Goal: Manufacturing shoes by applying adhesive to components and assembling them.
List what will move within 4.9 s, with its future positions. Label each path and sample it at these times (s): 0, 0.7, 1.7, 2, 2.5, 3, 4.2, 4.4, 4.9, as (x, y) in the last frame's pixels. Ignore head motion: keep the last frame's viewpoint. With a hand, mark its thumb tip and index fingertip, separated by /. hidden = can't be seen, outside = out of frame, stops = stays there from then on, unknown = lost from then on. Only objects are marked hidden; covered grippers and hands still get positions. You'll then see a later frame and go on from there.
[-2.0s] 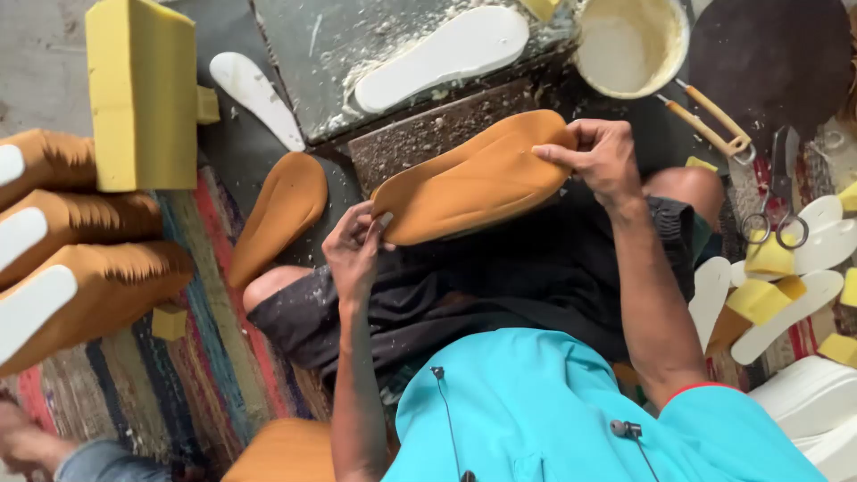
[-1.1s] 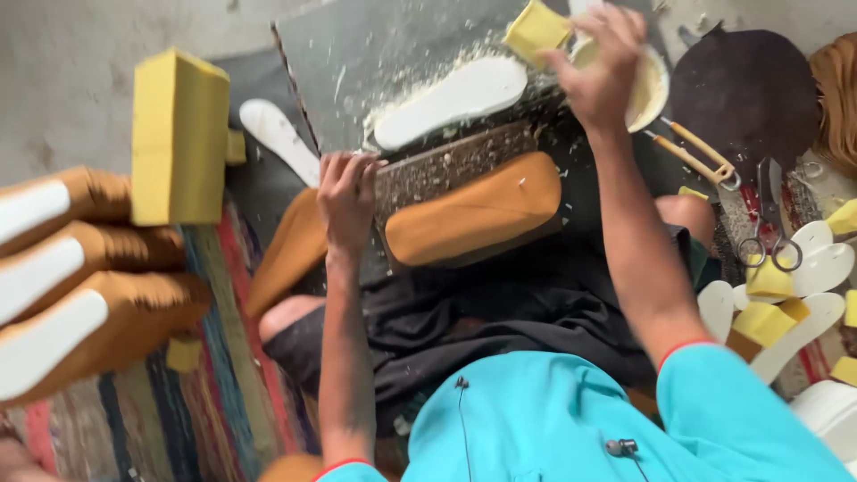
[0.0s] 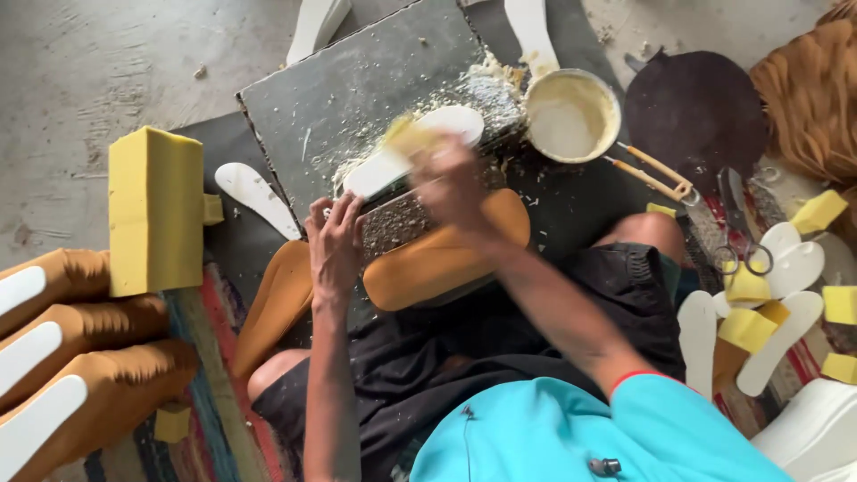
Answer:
yellow glue sponge: (408, 139) (460, 67) (419, 150) (349, 208) (449, 127) (488, 78) (478, 87) stops
white foam insole: (388, 163) (388, 163) (388, 163) (388, 163) (388, 163) (388, 163) (388, 163) (412, 146) (420, 136)
left hand: (361, 219)/(357, 195) (289, 319)/(254, 307) (276, 316)/(246, 310) (275, 320)/(243, 315) (307, 229)/(279, 205) (336, 201)/(303, 177) (347, 202)/(319, 177) (336, 203)/(331, 167) (352, 143)/(352, 142)
right hand: (434, 146)/(436, 131) (456, 89)/(450, 72) (426, 166)/(434, 151) (373, 218)/(366, 192) (452, 151)/(456, 138) (495, 101)/(501, 69) (556, 220)/(563, 209) stops

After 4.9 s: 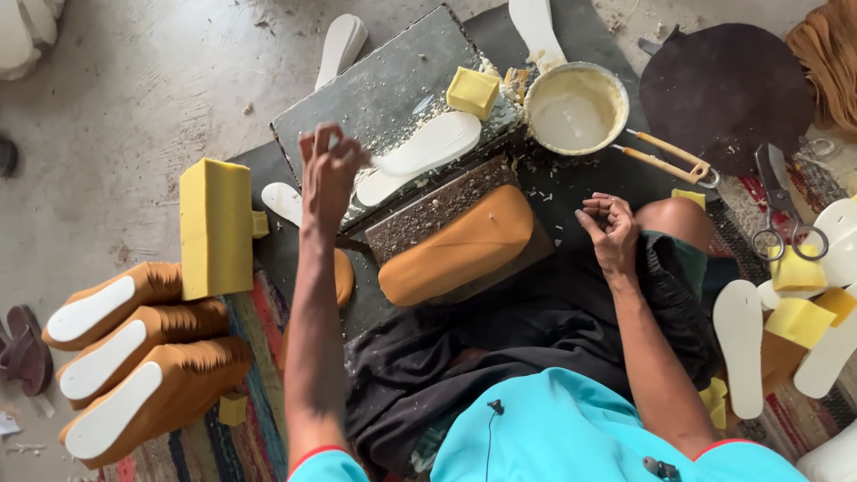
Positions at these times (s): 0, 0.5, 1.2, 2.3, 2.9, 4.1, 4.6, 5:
white foam insole: (426, 145) (416, 110) (422, 209) (462, 258) (460, 260) (468, 259) stops
orange fabric sole piece: (343, 278) (343, 278) (343, 278) (343, 278) (343, 278) (329, 297) (462, 233) (397, 282)
left hand: (368, 157)/(367, 157) (357, 107)/(357, 104) (318, 265)/(315, 253) (400, 290)/(379, 279) (401, 290)/(379, 277) (318, 304)/(307, 306) (465, 267)/(492, 236) (385, 312)/(412, 288)
right hand: (579, 214)/(589, 201) (579, 216)/(588, 204) (501, 175)/(502, 149) (501, 221)/(516, 202) (523, 271)/(466, 253) (526, 262)/(493, 240) (528, 275)/(508, 254) (516, 264)/(492, 246)

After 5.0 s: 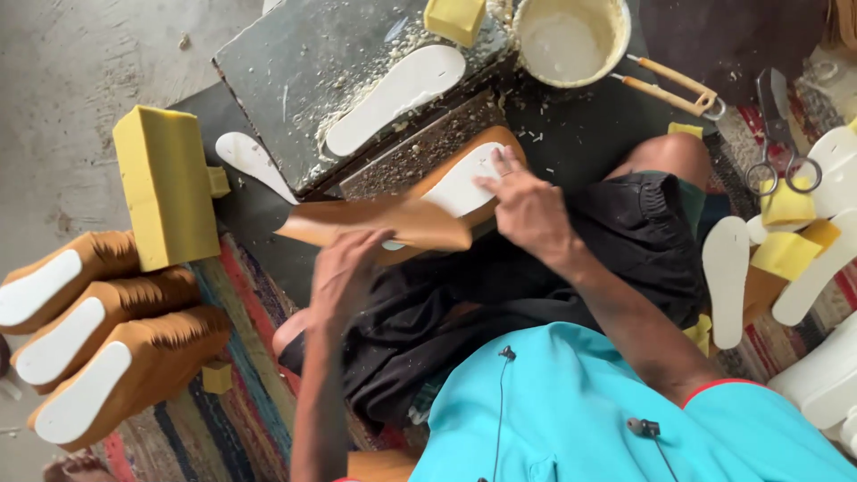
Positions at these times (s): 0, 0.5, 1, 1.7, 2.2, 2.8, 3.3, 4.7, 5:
yellow glue sponge: (454, 17) (454, 17) (454, 17) (454, 17) (454, 17) (454, 17) outside outside outside
orange fabric sole piece: (378, 224) (352, 285) (460, 256) (449, 195) (447, 184) stops
left hand: (367, 258)/(394, 229) (328, 295)/(347, 251) (431, 286)/(429, 241) (378, 237)/(366, 217) (376, 235)/(363, 223) (264, 271)/(275, 273) (265, 273)/(282, 277) (277, 265)/(286, 261) (302, 253)/(295, 252)
right hand: (505, 195)/(479, 178) (489, 142)/(491, 137) (503, 252)/(492, 232) (494, 156)/(507, 146) (497, 163)/(526, 139) (515, 103)/(523, 102) outside (471, 21)/outside (629, 145)/(626, 130)

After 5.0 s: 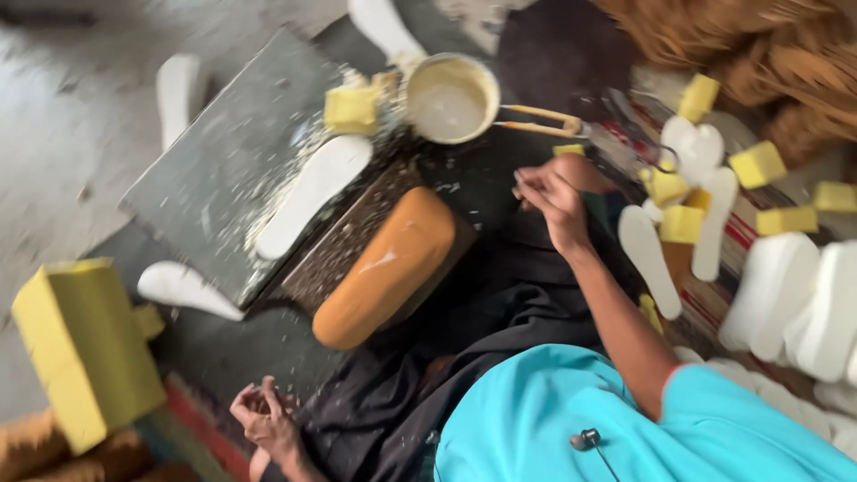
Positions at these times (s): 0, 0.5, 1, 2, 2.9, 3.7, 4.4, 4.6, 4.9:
stack of white insoles: (769, 292) (769, 292) (788, 286) (780, 303) (172, 208) (328, 169) (316, 190) (327, 186) (327, 186)
left hand: (262, 383)/(254, 387) (297, 360)/(272, 361) (303, 367)/(277, 367) (285, 362)/(267, 361) (225, 229)/(101, 216) (325, 198)/(297, 132) (287, 187)/(303, 179) (277, 181)/(255, 160) (184, 321)/(198, 324)
right hand: (526, 185)/(520, 176) (774, 290)/(826, 299) (743, 299)/(816, 284) (732, 306)/(813, 320) (534, 214)/(527, 196) (529, 215)/(515, 196) (519, 221)/(509, 203) (521, 213)/(508, 206) (672, 190)/(610, 193)

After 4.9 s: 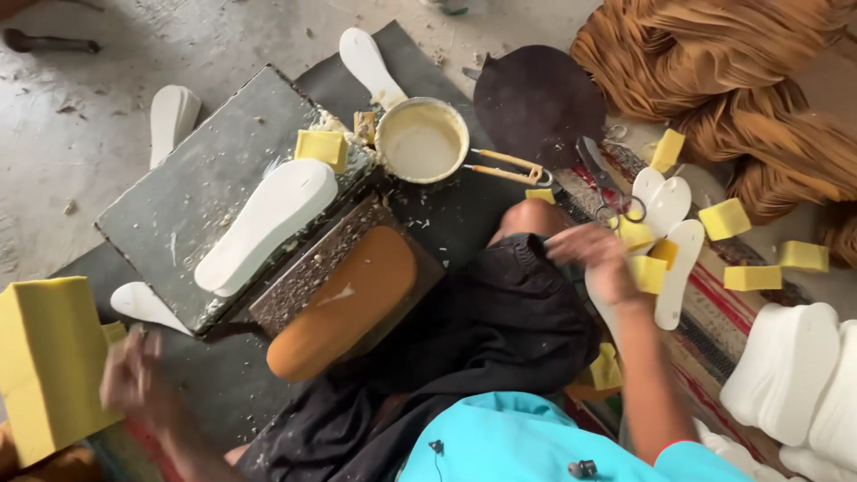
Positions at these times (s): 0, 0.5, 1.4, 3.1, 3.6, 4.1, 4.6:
stack of orange fabric pieces: (777, 154) (777, 154) (830, 139) (806, 333) (457, 407) outside (144, 424)
left hand: (134, 344)/(148, 348) (201, 430)/(192, 445) (206, 469)/outside (574, 352)/(544, 237) (461, 373)/(438, 299) outside/(134, 444) (163, 438)/(150, 419)
right hand: (619, 246)/(564, 241) (749, 156)/(800, 142) (746, 187)/(823, 120) (776, 196)/(777, 188) (527, 297)/(515, 279) outside/(193, 436) (277, 421)/(266, 400)

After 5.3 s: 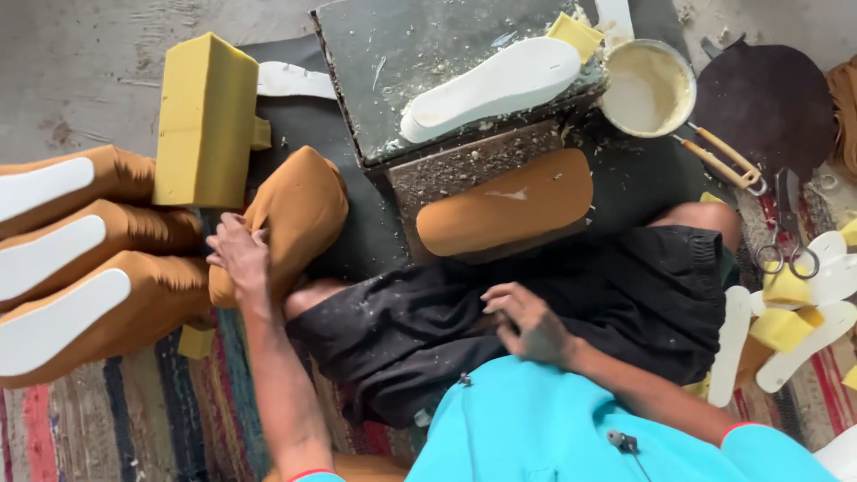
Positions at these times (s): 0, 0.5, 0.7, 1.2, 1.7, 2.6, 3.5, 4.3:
yellow glue sponge: (574, 36) (574, 36) (574, 36) (569, 59) (657, 84) (505, 55) (494, 82) (544, 96)
stack of orange fabric pieces: (285, 224) (285, 232) (305, 228) stops
left hand: (259, 229)/(241, 220) (246, 237)/(231, 224) (270, 212)/(259, 198) (437, 147)/(423, 114) (429, 148)/(420, 111) (416, 139)/(427, 119) (509, 55)/outside (426, 152)/(432, 135)
right hand: (502, 320)/(493, 309) (507, 312)/(504, 302) (568, 241)/(571, 245) (563, 86)/(565, 62) (647, 105)/(657, 85) (506, 102)/(515, 80) (511, 97)/(519, 75) (548, 130)/(544, 120)

